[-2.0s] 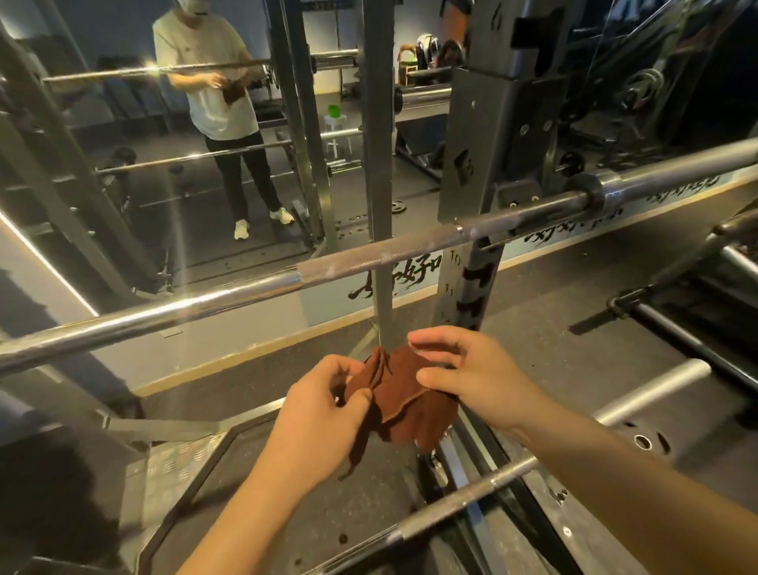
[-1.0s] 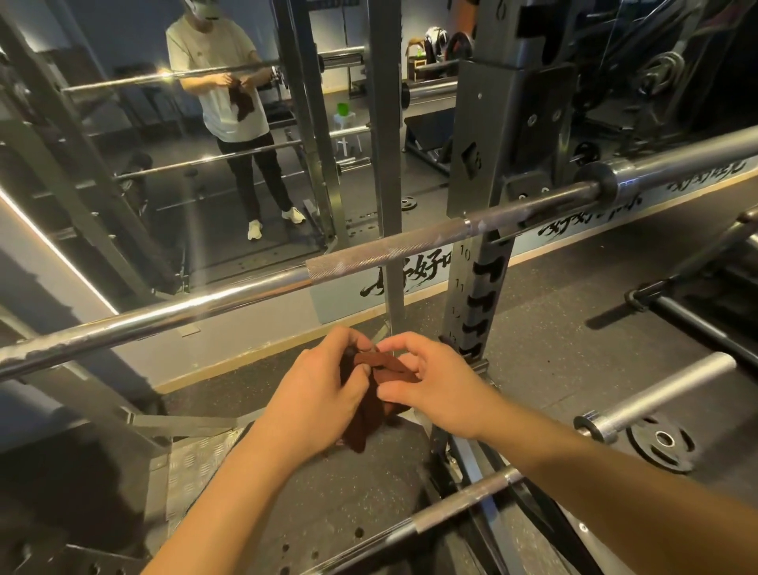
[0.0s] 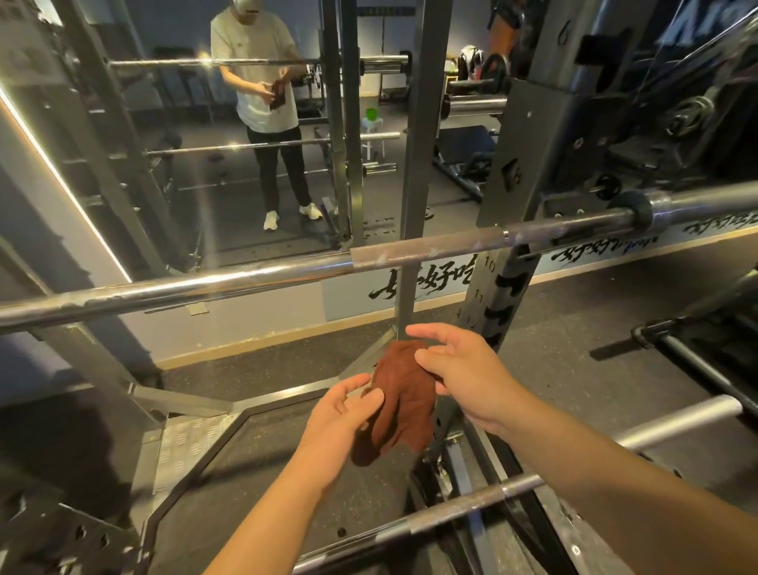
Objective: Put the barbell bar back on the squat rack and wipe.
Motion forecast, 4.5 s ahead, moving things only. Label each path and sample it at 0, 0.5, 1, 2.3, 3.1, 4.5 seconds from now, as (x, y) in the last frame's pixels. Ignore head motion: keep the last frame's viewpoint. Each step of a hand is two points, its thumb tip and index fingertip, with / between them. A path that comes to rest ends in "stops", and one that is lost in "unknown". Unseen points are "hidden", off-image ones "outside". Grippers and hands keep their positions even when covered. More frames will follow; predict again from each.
reddish-brown cloth: (400, 397) (404, 402) (434, 352) (397, 272) (398, 274) (414, 262)
left hand: (382, 391)/(377, 377) (401, 392)/(394, 383) (414, 297)/(398, 265) (355, 265)/(345, 260) (356, 264)/(345, 257) (356, 259)/(353, 249)
right hand: (415, 351)/(403, 328) (410, 407)/(412, 388) (440, 307)/(427, 303) (383, 264)/(384, 246) (386, 264)/(380, 253) (395, 265)/(391, 247)

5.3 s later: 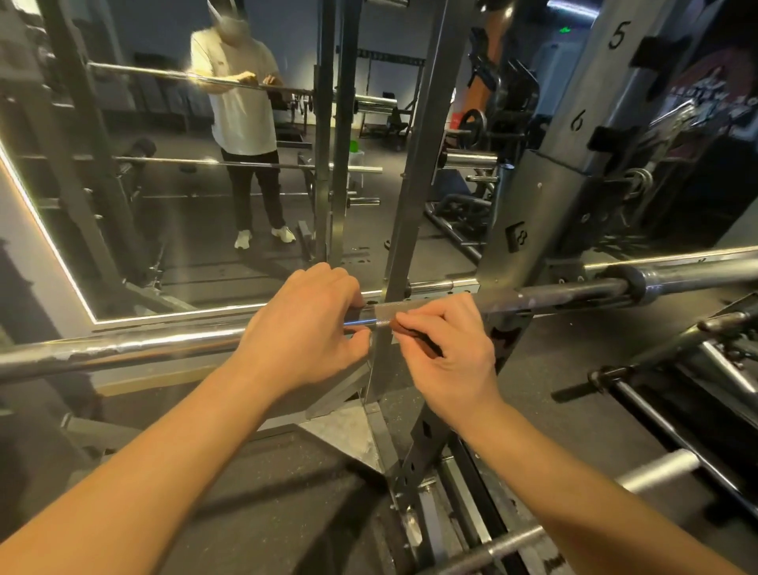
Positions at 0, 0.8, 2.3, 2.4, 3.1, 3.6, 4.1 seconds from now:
reddish-brown cloth: (415, 337) (417, 324) (423, 371) (444, 350) (439, 354) (439, 373) (467, 353)
left hand: (374, 324)/(363, 306) (373, 331)/(359, 313) (426, 314)/(411, 307) stops
right hand: (402, 328)/(405, 315) (411, 320)/(409, 304) (459, 316)/(466, 322) (479, 301)/(484, 306) (468, 305)/(471, 302) (452, 316)/(454, 311) (482, 297)/(485, 294)

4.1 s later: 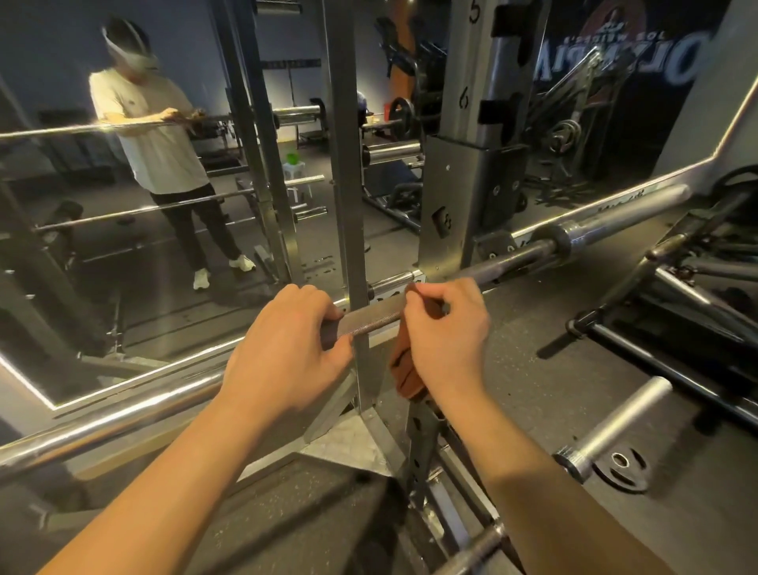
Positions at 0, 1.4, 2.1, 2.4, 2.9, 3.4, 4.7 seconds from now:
reddish-brown cloth: (406, 356) (436, 337) (417, 356) (393, 376) (422, 361) (439, 350) (441, 354)
left hand: (351, 330)/(338, 322) (409, 310)/(397, 299) (407, 313)/(395, 299) (404, 309)/(397, 295) (397, 306)/(395, 296) (398, 306)/(396, 294) (436, 289)/(432, 285)
right hand: (408, 296)/(409, 292) (447, 288)/(448, 285) (438, 295)/(445, 298) (418, 313)/(427, 316) (440, 295)/(449, 296) (451, 296)/(453, 296) (463, 296)/(465, 296)

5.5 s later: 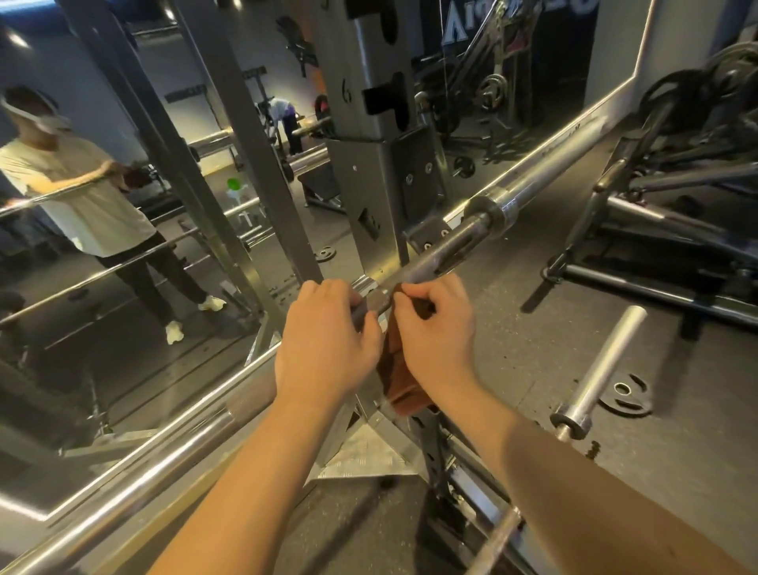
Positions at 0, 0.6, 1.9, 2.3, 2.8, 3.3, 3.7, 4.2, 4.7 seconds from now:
reddish-brown cloth: (399, 368) (394, 363) (392, 387) (432, 306) (401, 261) (406, 302) (407, 306) (392, 349) (394, 330)
left hand: (372, 305)/(362, 300) (373, 305)/(363, 303) (373, 306)/(361, 302) (380, 308)/(363, 305) (379, 314)/(364, 302) (301, 395)/(266, 379) (296, 392)/(262, 382) (296, 395)/(267, 391) (300, 386)/(265, 380)
right hand: (401, 293)/(400, 295) (402, 295)/(399, 295) (394, 318)/(395, 315) (414, 278)/(411, 266) (380, 269)/(363, 247) (318, 382)/(297, 334) (326, 375)/(308, 331) (314, 371)/(297, 345) (326, 359)/(293, 316)

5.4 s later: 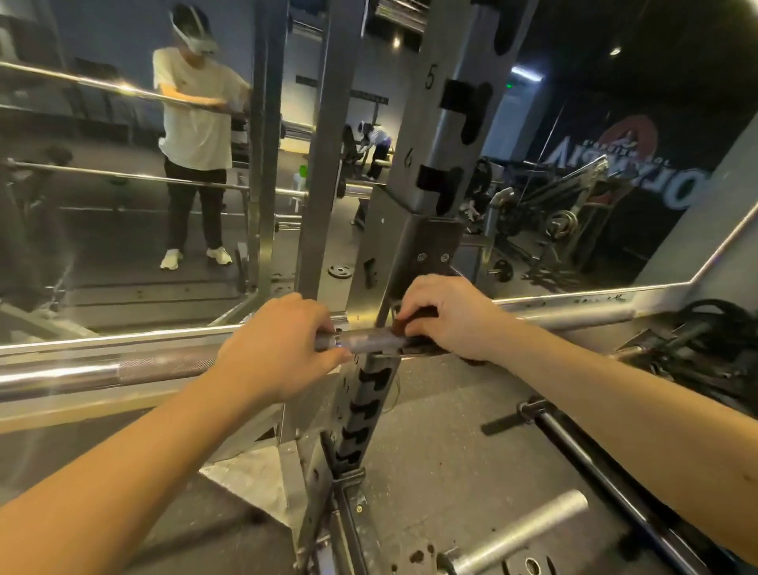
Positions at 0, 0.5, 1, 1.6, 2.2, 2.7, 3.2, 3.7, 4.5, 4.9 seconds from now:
reddish-brown cloth: (426, 320) (468, 353) (456, 358) (474, 353) (446, 369) (487, 347) (459, 349) (399, 362) (352, 410) (351, 412)
left hand: (357, 349)/(335, 337) (357, 349)/(337, 337) (356, 350)/(334, 338) (354, 350)/(336, 338) (354, 349)/(335, 339) (356, 347)/(333, 339) (354, 347)/(334, 340) (327, 347)/(306, 332) (319, 347)/(297, 341) (316, 347)/(298, 337)
right hand: (409, 329)/(398, 322) (413, 324)/(405, 326) (396, 319)/(392, 322) (418, 319)/(415, 326) (390, 334)/(394, 337) (434, 329)/(433, 328) (406, 328)/(402, 326) (365, 311)/(355, 302) (361, 351)/(360, 339) (361, 345)/(356, 334)

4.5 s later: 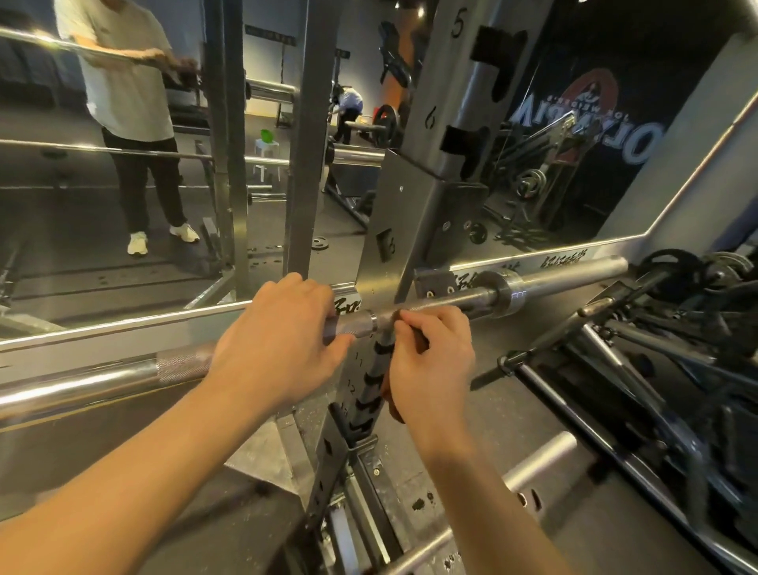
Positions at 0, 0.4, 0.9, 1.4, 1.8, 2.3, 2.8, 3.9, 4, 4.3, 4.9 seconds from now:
reddish-brown cloth: (397, 385) (397, 388) (393, 390) (398, 390) (399, 382) (384, 394) (391, 388) (397, 326) (394, 384) (372, 429) (327, 457)
left hand: (360, 327)/(335, 321) (358, 326)/(335, 318) (354, 328)/(333, 317) (354, 328)/(332, 318) (356, 326)/(335, 314) (354, 330)/(333, 318) (351, 332)/(329, 321) (354, 330)/(331, 320) (354, 328)/(331, 319) (353, 333)/(335, 310) (335, 435)/(334, 379)
right hand: (399, 327)/(397, 314) (398, 320)/(391, 309) (387, 324)/(379, 314) (389, 323)/(380, 318) (397, 314)/(388, 306) (389, 327)/(384, 315) (392, 336)/(388, 326) (383, 310)/(373, 309) (386, 316)/(375, 311) (364, 361)/(354, 352) (340, 402)/(331, 373)

